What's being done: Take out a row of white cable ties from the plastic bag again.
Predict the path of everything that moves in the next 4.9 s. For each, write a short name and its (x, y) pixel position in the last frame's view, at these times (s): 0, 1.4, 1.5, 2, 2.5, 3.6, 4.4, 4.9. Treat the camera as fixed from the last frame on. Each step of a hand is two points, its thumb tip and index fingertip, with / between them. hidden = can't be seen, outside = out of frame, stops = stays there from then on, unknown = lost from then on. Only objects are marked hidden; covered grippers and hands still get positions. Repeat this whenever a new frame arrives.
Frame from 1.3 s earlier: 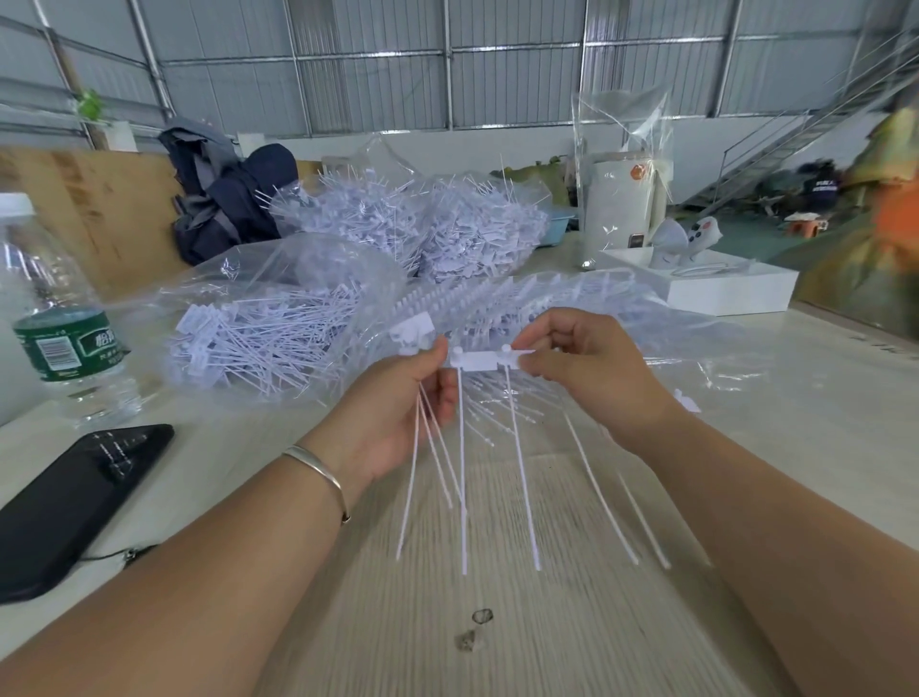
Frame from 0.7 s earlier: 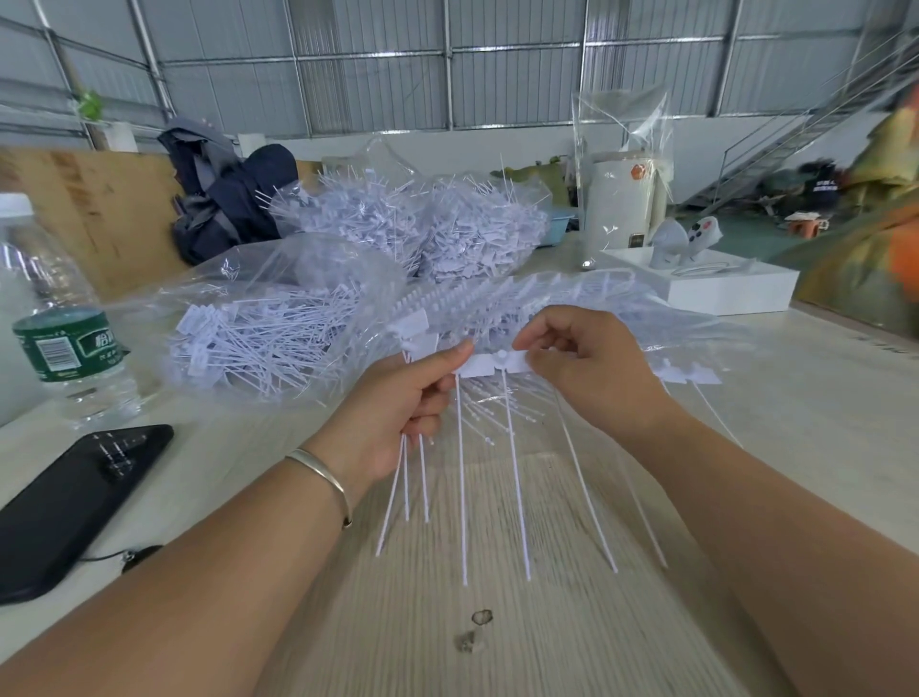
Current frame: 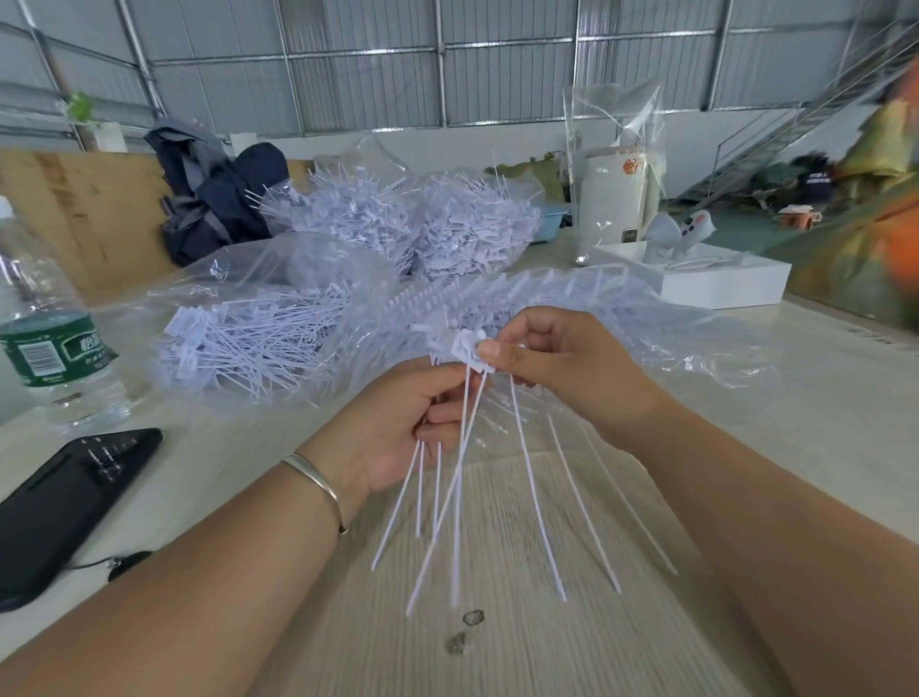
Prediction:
row of white cable ties: (524, 410) (542, 422) (542, 422) (542, 406) (546, 405) (535, 419) (540, 393) (524, 415)
left hand: (485, 376)/(479, 380) (480, 375)/(451, 375) (480, 374)/(455, 380) (465, 358)/(458, 369) (487, 341)/(490, 355) (487, 364)/(468, 374) (449, 325)/(438, 346) (475, 353)/(484, 362)
right hand: (476, 348)/(491, 359) (504, 374)/(487, 373) (501, 375)/(485, 375) (499, 335)/(522, 365) (508, 326)/(510, 342) (493, 360)/(490, 350) (506, 327)/(525, 353) (473, 340)/(502, 357)

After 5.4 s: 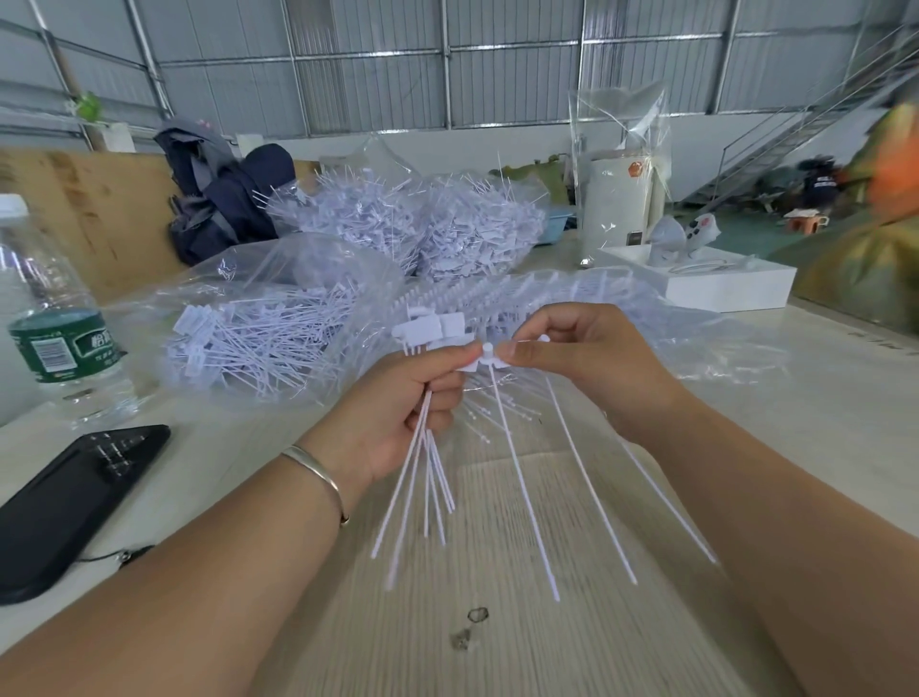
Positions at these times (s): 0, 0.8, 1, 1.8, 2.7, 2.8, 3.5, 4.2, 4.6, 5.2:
row of white cable ties: (553, 417) (534, 423) (530, 424) (513, 424) (573, 439) (608, 439) (520, 432) (513, 429) (505, 429) (575, 443)
left hand: (485, 353)/(458, 360) (463, 336)/(455, 362) (486, 351)/(467, 366) (472, 347)/(483, 363) (480, 380)/(449, 378) (472, 381)/(453, 390) (471, 347)/(450, 376) (476, 362)/(464, 376) (491, 375)/(492, 383) (488, 381)/(468, 390)
right hand: (496, 350)/(511, 353) (507, 353)/(509, 359) (495, 355)/(497, 352) (480, 344)/(513, 381) (520, 372)/(515, 373) (524, 372)/(523, 373) (495, 368)/(503, 364) (522, 348)/(503, 345) (494, 363)/(501, 357) (511, 382)/(503, 385)

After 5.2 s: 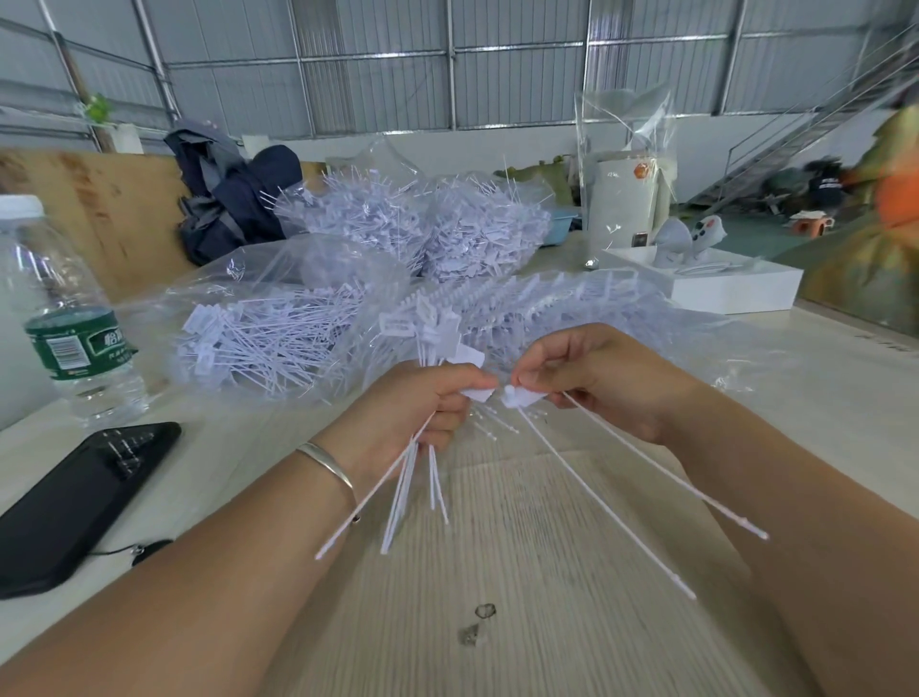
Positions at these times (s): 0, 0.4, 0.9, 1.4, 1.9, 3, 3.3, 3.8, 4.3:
row of white cable ties: (582, 443) (548, 432) (510, 440) (507, 420) (506, 425) (522, 427) hidden hidden hidden
bunch of loose white cable ties: (428, 405) (432, 404) (433, 405) (429, 399) (446, 404) (453, 407) (464, 409) (445, 404) (426, 361)
left hand: (494, 381)/(475, 389) (484, 361)/(473, 372) (494, 348)/(491, 377) (484, 354)/(473, 372) (498, 371)/(496, 378) (489, 350)/(490, 386) (505, 360)/(529, 377) (472, 351)/(490, 375) (426, 306)/(483, 308)
right hand: (518, 382)/(510, 385) (551, 371)/(525, 365) (512, 374)/(503, 373) (519, 344)/(519, 335) (507, 362)/(512, 361) (508, 345)/(529, 356) (509, 327)/(519, 371) (491, 345)/(490, 377) (458, 420)/(427, 429)

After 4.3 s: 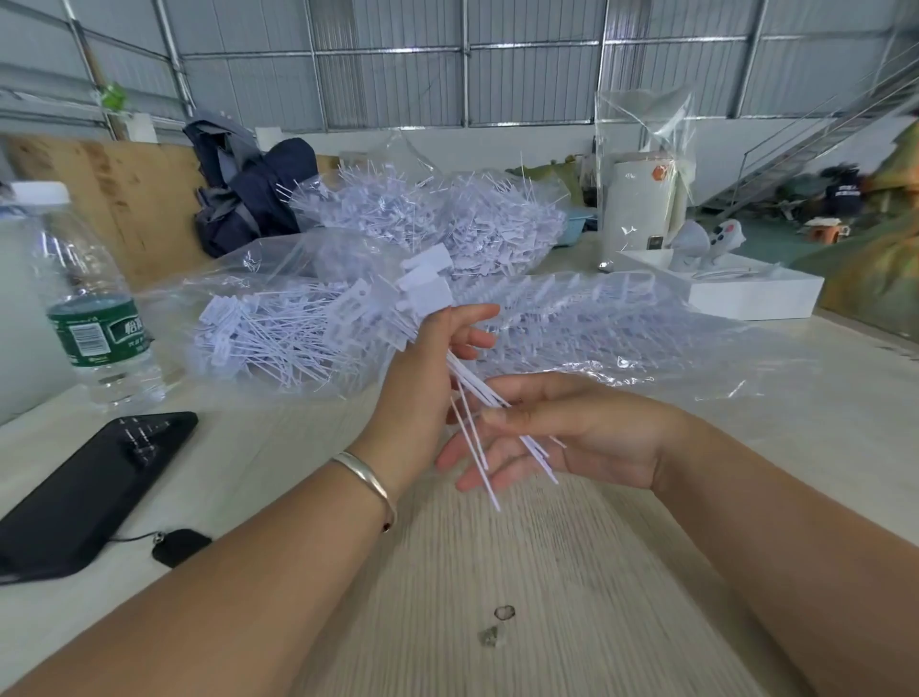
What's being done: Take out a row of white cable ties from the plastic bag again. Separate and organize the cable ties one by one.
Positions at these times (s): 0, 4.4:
clear plastic bag of cable tie rows: (572, 328) (517, 317)
left hand: (450, 304)/(506, 308) (447, 342)/(452, 346)
right hand: (480, 420)/(446, 427) (397, 271)/(392, 276)

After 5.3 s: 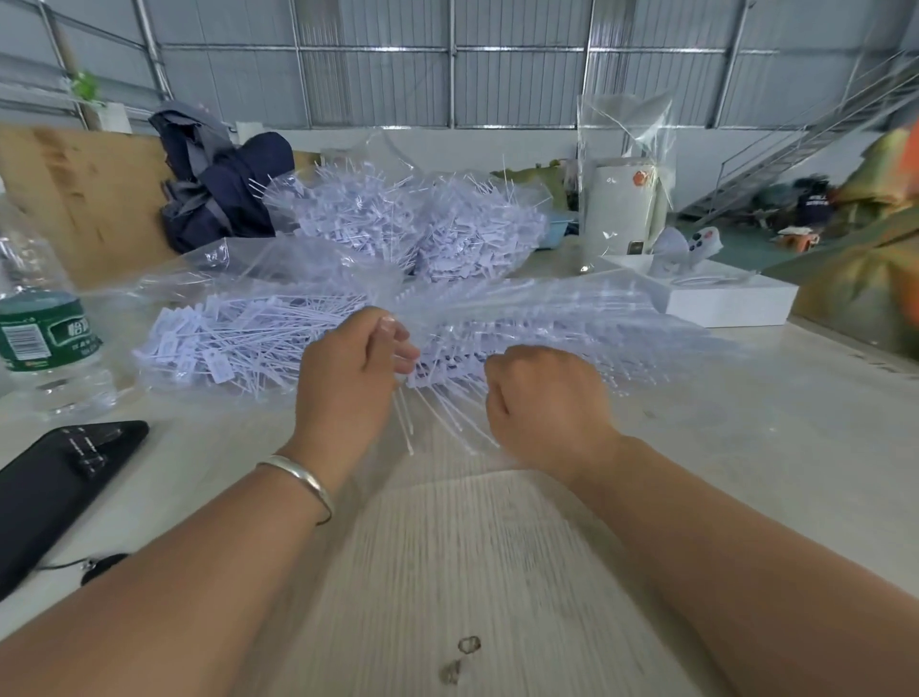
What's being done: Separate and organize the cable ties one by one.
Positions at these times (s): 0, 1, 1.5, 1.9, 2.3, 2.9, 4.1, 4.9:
clear plastic bag of cable tie rows: (546, 333) (528, 332) (530, 324) (521, 324) (532, 332) (523, 332) (551, 327) (551, 327)
row of white cable ties: hidden hidden hidden (488, 418) (526, 435) (709, 410) (608, 402) (620, 400)
left hand: (380, 320)/(408, 342) (406, 304)/(432, 319) (437, 325)/(452, 341) (462, 385)/(474, 352) (465, 395)/(476, 364) (455, 409)/(454, 372) (449, 365)/(451, 377) (465, 366)/(459, 368)
right hand: (500, 379)/(515, 395) (487, 409)/(479, 392) (489, 403)/(483, 398) (502, 382)/(487, 388) (537, 427)/(516, 422) (584, 386)/(554, 351) (499, 348)/(543, 374) (499, 334)/(520, 357)

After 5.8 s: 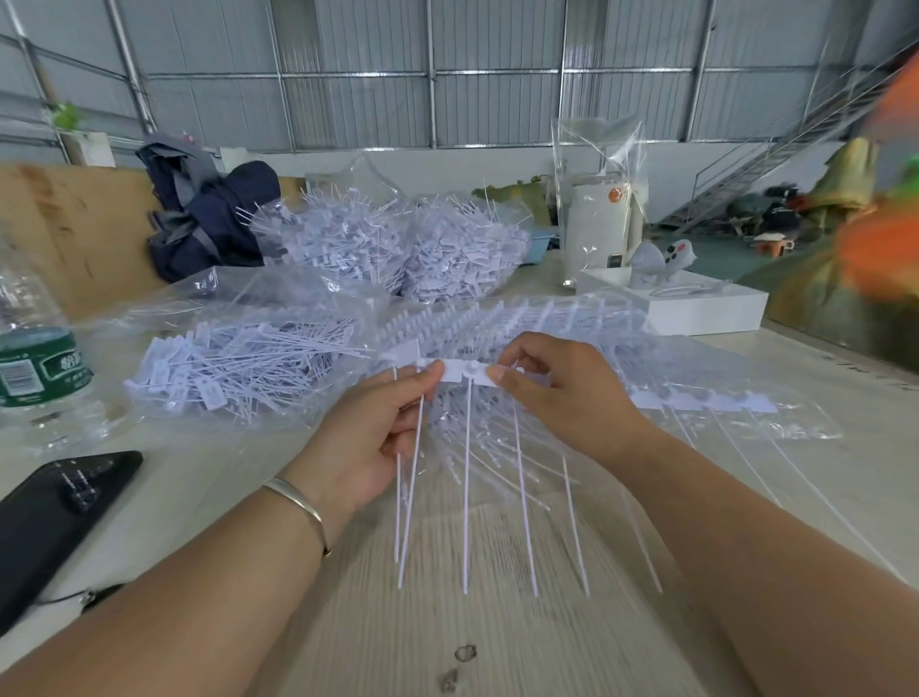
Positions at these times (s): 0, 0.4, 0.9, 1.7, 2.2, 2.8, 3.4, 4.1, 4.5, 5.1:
row of white cable ties: (596, 424) (600, 425) (592, 427) (588, 431) (587, 429) (585, 429) (561, 434) (547, 425) (563, 425) (568, 425)
bunch of loose white cable ties: (401, 428) (403, 430) (425, 437) (414, 432) (405, 425) (406, 421) (432, 430) (409, 440) (389, 404) (394, 412)
left hand: (446, 371)/(433, 379) (447, 375)/(432, 383) (462, 376)/(453, 397) (449, 368)/(426, 378) (454, 382)/(436, 386) (451, 373)/(441, 391) (472, 383)/(455, 393) (431, 346)/(435, 375) (451, 365)/(444, 373) (450, 377)/(444, 385)
right hand: (489, 364)/(502, 376) (484, 361)/(500, 382) (483, 376)/(477, 381) (493, 388)/(488, 388) (489, 367)/(518, 385) (481, 364)/(548, 390) (467, 370)/(512, 404) (460, 372)/(525, 384) (483, 369)/(541, 385) (487, 373)/(528, 378)

